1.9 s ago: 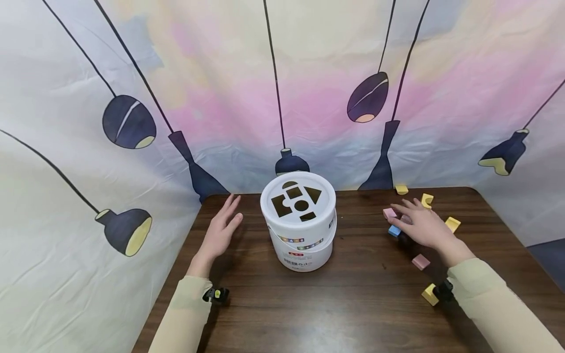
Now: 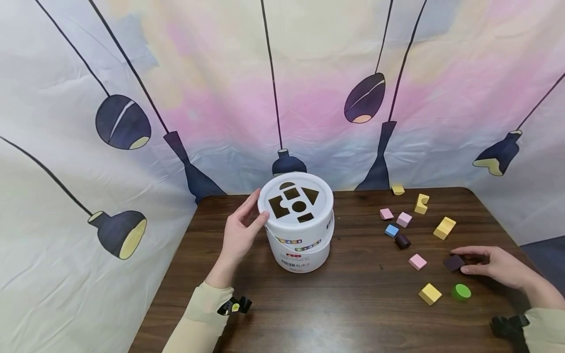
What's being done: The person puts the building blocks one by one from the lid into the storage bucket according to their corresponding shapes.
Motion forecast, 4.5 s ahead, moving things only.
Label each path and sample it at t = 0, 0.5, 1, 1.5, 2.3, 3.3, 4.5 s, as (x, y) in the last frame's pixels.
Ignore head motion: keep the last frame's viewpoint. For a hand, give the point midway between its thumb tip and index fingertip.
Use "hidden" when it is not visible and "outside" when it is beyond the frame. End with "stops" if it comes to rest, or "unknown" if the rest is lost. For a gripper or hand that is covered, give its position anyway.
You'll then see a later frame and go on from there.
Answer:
dark brown triangular block: (454, 263) (452, 255) (441, 232) (399, 212) (332, 189) (311, 189) (310, 196)
right hand: (451, 261) (452, 255) (437, 231) (394, 208) (332, 185) (307, 186) (305, 189)

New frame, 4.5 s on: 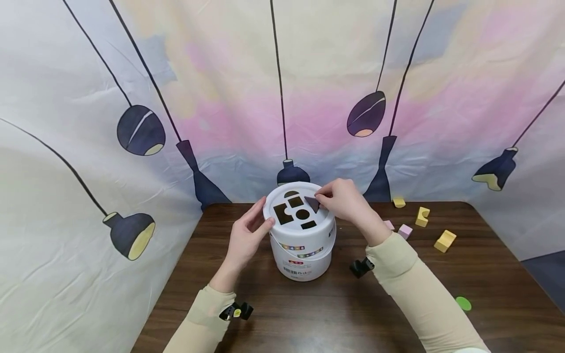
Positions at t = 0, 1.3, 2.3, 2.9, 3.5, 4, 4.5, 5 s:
yellow arch block: (445, 240) (445, 240) (445, 239) (445, 239) (444, 239) (445, 239) (445, 238) (433, 226)
right hand: (308, 197) (335, 194) (438, 230) (440, 237) (440, 238) (440, 238) (441, 234) (432, 224)

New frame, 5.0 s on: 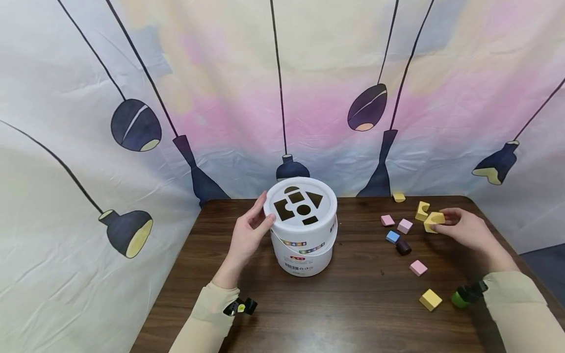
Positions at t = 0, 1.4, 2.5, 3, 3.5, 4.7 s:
yellow arch block: (433, 222) (354, 196) (295, 205) (284, 205) (284, 204) hidden
right hand: (432, 219) (352, 195) (290, 202) (280, 201) (280, 201) (279, 207)

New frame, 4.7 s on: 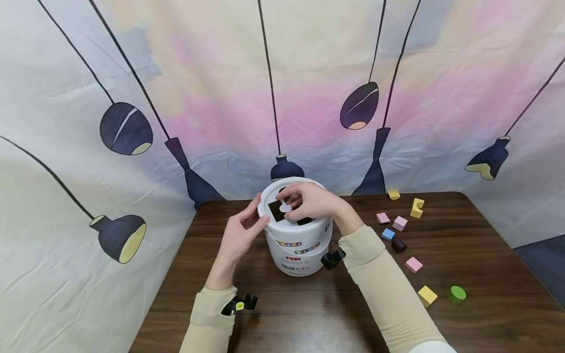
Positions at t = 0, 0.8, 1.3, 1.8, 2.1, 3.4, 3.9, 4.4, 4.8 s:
right hand: (273, 208) (330, 186) (398, 199) (415, 202) (419, 206) (417, 208) (420, 211) (420, 209) (413, 207)

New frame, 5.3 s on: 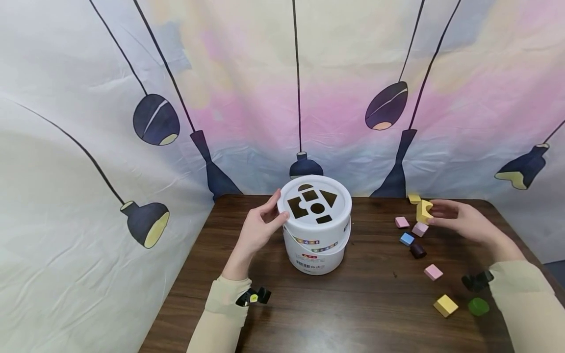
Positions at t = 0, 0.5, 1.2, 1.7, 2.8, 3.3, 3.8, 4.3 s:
yellow arch block: (424, 212) (405, 209) (376, 206) (360, 202) (305, 198) (299, 198) (298, 203) (297, 205)
right hand: (423, 211) (406, 210) (376, 206) (358, 201) (301, 196) (296, 196) (294, 201) (294, 203)

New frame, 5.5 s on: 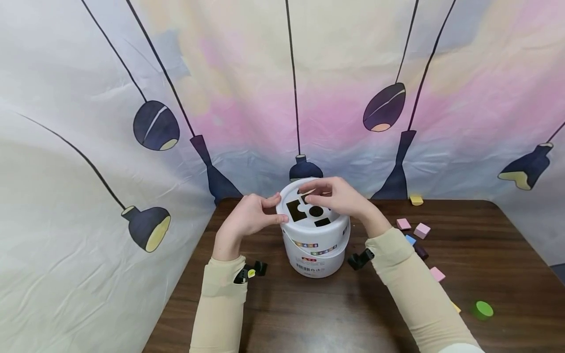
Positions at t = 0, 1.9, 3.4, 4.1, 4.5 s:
green cylinder block: (483, 311) (482, 310) (478, 305) (465, 271) (437, 244)
right hand: (296, 195) (473, 296) (472, 303) (459, 267) (433, 239)

